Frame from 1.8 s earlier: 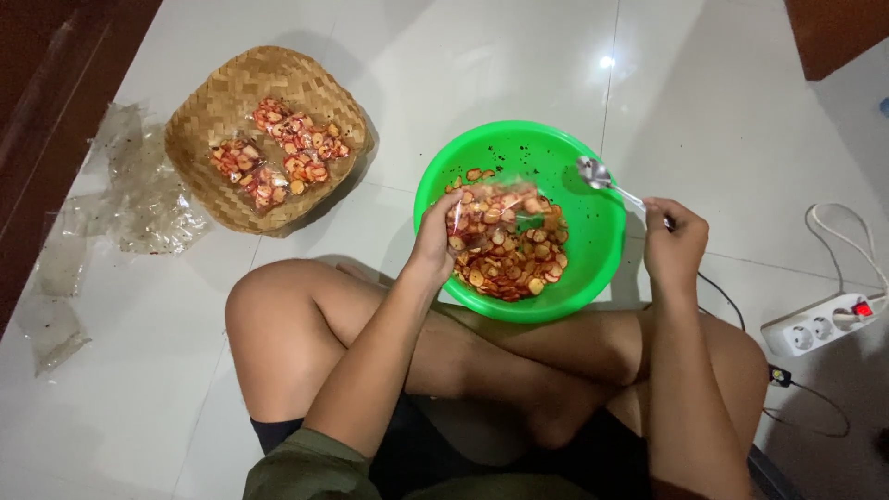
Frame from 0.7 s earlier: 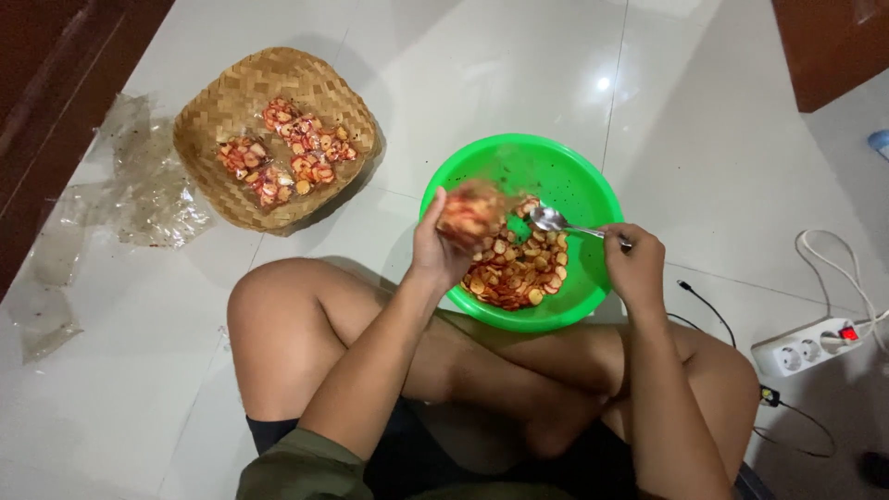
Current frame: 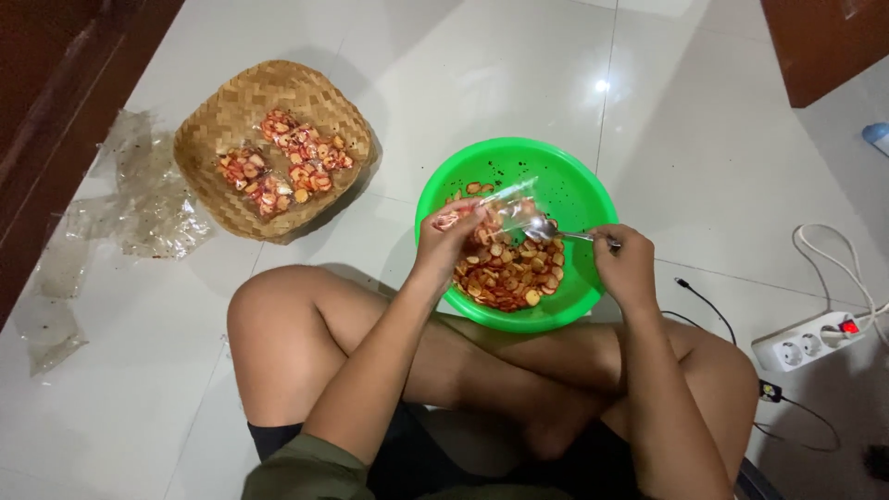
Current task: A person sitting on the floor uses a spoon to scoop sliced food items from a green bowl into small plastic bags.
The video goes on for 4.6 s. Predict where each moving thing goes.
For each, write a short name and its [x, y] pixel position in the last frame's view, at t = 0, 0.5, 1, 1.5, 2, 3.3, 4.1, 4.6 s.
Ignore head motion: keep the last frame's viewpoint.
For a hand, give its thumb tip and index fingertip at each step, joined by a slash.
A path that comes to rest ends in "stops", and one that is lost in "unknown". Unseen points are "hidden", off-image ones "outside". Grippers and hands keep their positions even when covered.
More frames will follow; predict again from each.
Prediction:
metal spoon: [569, 235] [567, 232] [535, 237] [553, 243] hidden [513, 242] stops
clear plastic bag: [489, 212] [486, 233] [492, 238] [487, 236] [495, 215] [534, 258] [539, 260] [527, 266]
left hand: [484, 213]/[479, 201] [481, 232]/[479, 220] [482, 236]/[480, 227] [480, 233]/[477, 223] [471, 200]/[470, 206] [507, 242]/[518, 250] [552, 258]/[538, 226] [523, 231]/[533, 251]
right hand: [603, 239]/[592, 236] [601, 238]/[591, 232] [570, 241]/[562, 238] [578, 247]/[573, 248] [526, 277]/[508, 269] [556, 251]/[542, 251] [570, 241]/[515, 232] [557, 250]/[498, 254]

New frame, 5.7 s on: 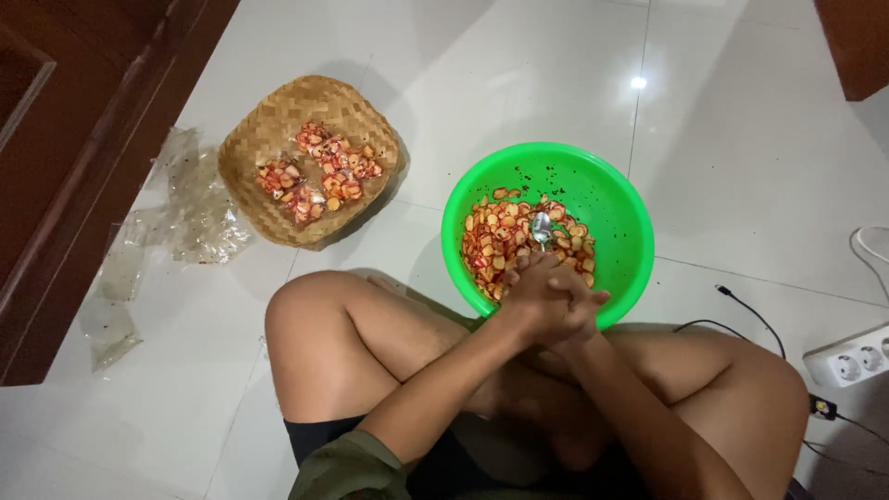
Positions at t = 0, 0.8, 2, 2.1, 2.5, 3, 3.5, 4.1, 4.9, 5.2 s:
clear plastic bag: [111, 335] [111, 335] [111, 335] [111, 335] [111, 335] [111, 335] [111, 335] [154, 250] [549, 237] [548, 237]
left hand: [610, 294]/[560, 300] [551, 256]/[528, 234] [244, 278]/[202, 257] [243, 281]/[224, 275] [223, 287]/[226, 291] [258, 363]/[248, 356] [125, 360]/[84, 356] [152, 267]/[145, 257] [519, 237]/[525, 244] [519, 222]/[509, 254]
right hand: [543, 244]/[505, 252] [551, 241]/[536, 213] [595, 257]/[578, 252] [601, 257]/[585, 252] [602, 251]/[586, 249] [601, 247]/[587, 246] [607, 249]/[595, 248] [610, 258]/[595, 254] [618, 252]/[614, 247] [609, 250]/[609, 245]

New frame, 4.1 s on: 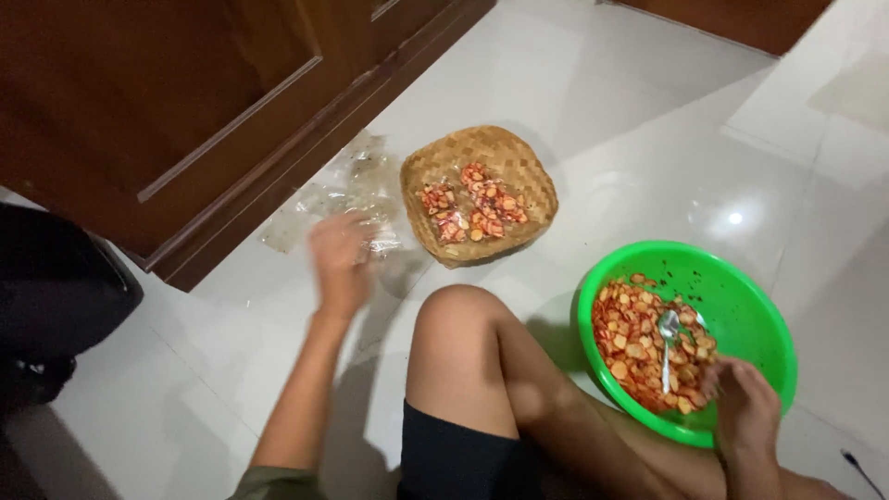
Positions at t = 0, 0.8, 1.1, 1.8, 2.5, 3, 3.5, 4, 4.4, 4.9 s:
metal spoon: [667, 347] [667, 347] [667, 347] [667, 347] [667, 347] [672, 348] [660, 349] [711, 351] [704, 343] [698, 337]
clear plastic bag: [364, 233] [698, 333] [693, 332] [698, 334] [696, 335] [707, 308] stops
pile of red-orange food slices: [650, 344] [650, 344] [650, 344] [650, 344] [650, 344] [650, 344] [650, 344] [650, 344] [650, 363] [646, 362]
left hand: [377, 245]/[380, 236] [669, 321]/[671, 330] [673, 308]/[658, 333] [668, 305]/[671, 315] [668, 316]/[661, 315] [663, 291]/[660, 293] [667, 289]/[661, 289] [662, 290]/[657, 291] stops
right hand: [742, 374]/[724, 365] [757, 369]/[753, 363] [750, 363]/[749, 360] [748, 353]/[750, 355] [762, 355]/[759, 344] [680, 375]/[682, 375] [664, 375]/[669, 386] [724, 358]/[724, 350] [711, 347]/[710, 334] [712, 353]/[706, 336]

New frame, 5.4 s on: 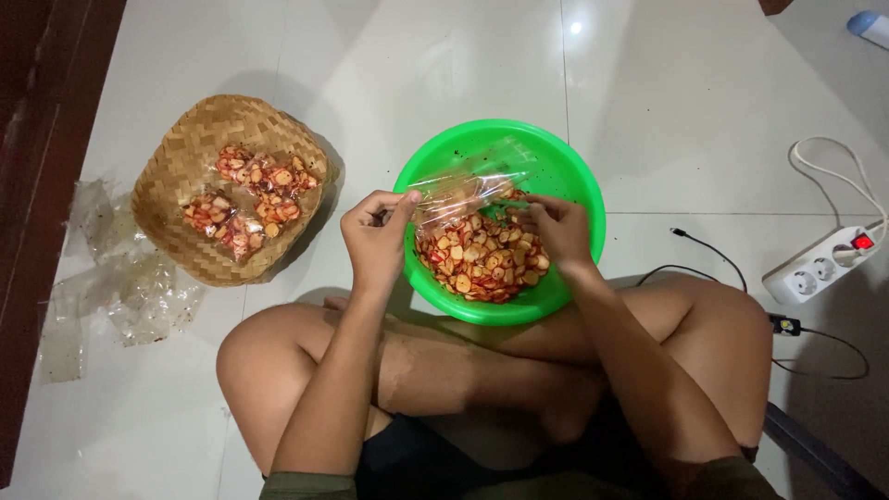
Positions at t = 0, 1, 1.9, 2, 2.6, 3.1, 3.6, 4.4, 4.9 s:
metal spoon: [514, 197] [545, 174] [536, 180] [538, 175] [527, 187] [522, 200] [512, 204] [513, 203] [532, 194]
clear plastic bag: [471, 183] [454, 171] stops
left hand: [418, 195]/[415, 202] [398, 187]/[395, 194] stops
right hand: [534, 206]/[526, 197] [570, 187]/[564, 173] [556, 193]/[548, 178] [558, 191]/[549, 175] [550, 200]/[540, 187] [539, 196]/[529, 185] [529, 200]/[513, 187] [535, 199]/[522, 193] [554, 193]/[542, 188]

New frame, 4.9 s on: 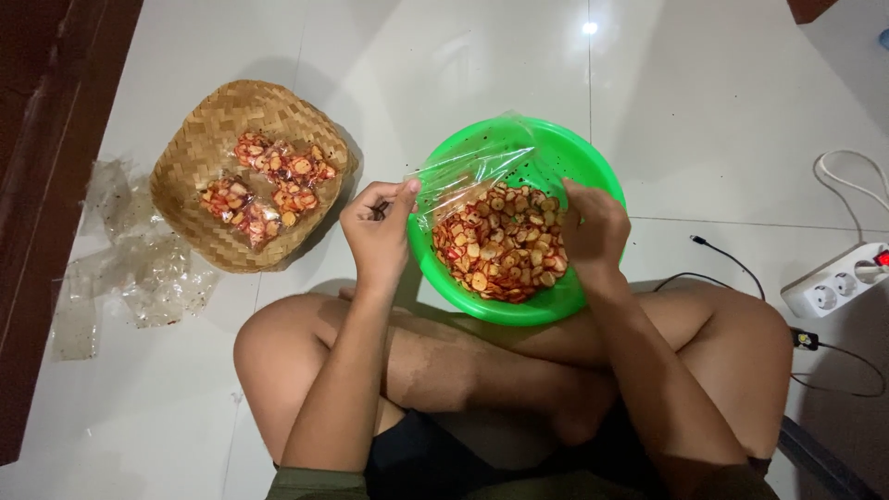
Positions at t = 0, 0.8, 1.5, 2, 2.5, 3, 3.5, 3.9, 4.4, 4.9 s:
metal spoon: [553, 194] [546, 202] [540, 208] [540, 223] [588, 197] [541, 204] [609, 169] [530, 203] [566, 195] [553, 244]
clear plastic bag: [474, 164] [475, 165] [476, 164] [478, 172] [488, 203] [509, 205] [455, 159] [458, 156] [448, 150] [450, 150]
left hand: [416, 182]/[412, 192] [416, 183]/[414, 191] [419, 181]/[416, 189] [423, 185]/[422, 193] [437, 199]/[435, 207] [459, 209]/[461, 206] [403, 179]/[413, 170] [410, 182]/[420, 171] [402, 178]/[411, 167] [402, 179]/[411, 170]
right hand: [573, 195]/[561, 190] [559, 197]/[549, 188] [563, 220]/[544, 217] [569, 222]/[560, 219] [645, 195]/[631, 193] [584, 204]/[573, 197] [673, 182]/[657, 176] [556, 204]/[546, 207] [614, 211]/[597, 203] [564, 259]/[568, 252]

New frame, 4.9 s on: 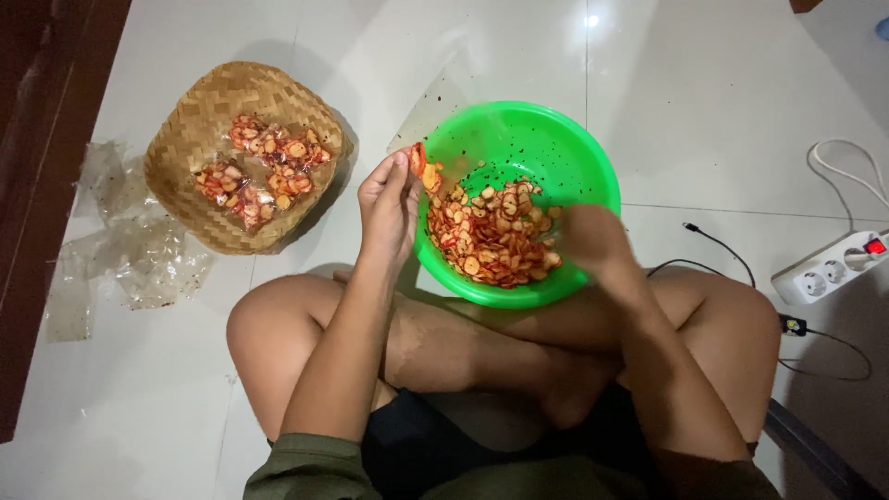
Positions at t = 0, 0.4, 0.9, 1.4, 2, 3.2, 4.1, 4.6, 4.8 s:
metal spoon: [550, 229] [516, 223] [540, 220] [515, 210] [508, 209] [507, 222] [505, 209] [497, 215] [487, 218]
pile of red-orange food slices: [493, 236] [487, 233] [495, 220] [499, 213] [517, 210] [513, 203] [527, 202] stops
right hand: [560, 243]/[565, 237] [529, 245]/[530, 239] [555, 228]/[557, 237] [555, 226]/[558, 241] [529, 241]/[537, 253] [531, 258]/[539, 254] [520, 218]/[535, 252] [514, 222]/[528, 253] [500, 224]/[516, 255]

